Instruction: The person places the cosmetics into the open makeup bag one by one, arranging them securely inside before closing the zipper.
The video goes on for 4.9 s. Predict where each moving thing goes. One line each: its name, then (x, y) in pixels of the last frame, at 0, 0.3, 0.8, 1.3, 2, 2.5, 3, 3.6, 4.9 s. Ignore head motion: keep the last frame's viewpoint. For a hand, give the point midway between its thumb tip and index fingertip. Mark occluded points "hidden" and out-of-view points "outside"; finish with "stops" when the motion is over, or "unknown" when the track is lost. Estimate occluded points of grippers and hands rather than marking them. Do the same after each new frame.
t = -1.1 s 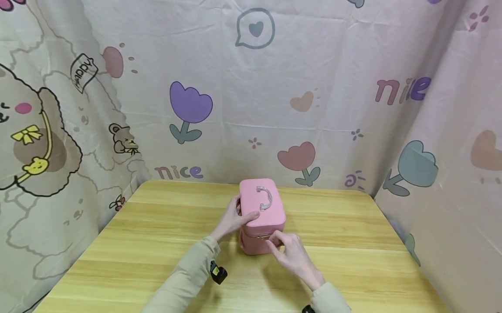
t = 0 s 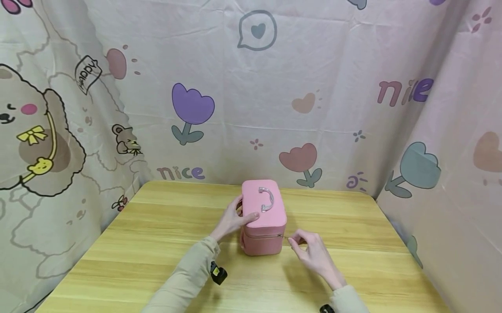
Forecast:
right hand: (285, 245) (285, 244) (283, 248) (279, 247) (276, 245) (271, 246) (262, 249) (268, 250) (282, 241)

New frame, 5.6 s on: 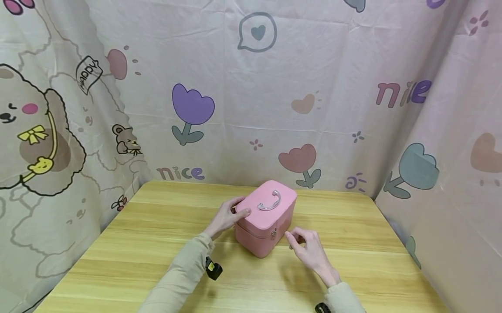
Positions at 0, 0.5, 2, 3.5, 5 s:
right hand: (283, 242) (285, 220) (277, 214) (279, 206) (284, 216)

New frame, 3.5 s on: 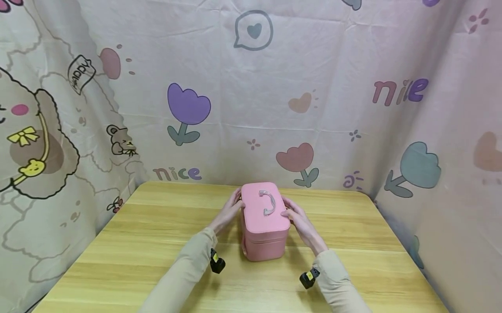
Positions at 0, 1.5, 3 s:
left hand: (237, 196) (235, 198) (229, 205)
right hand: (277, 206) (282, 216) (295, 215)

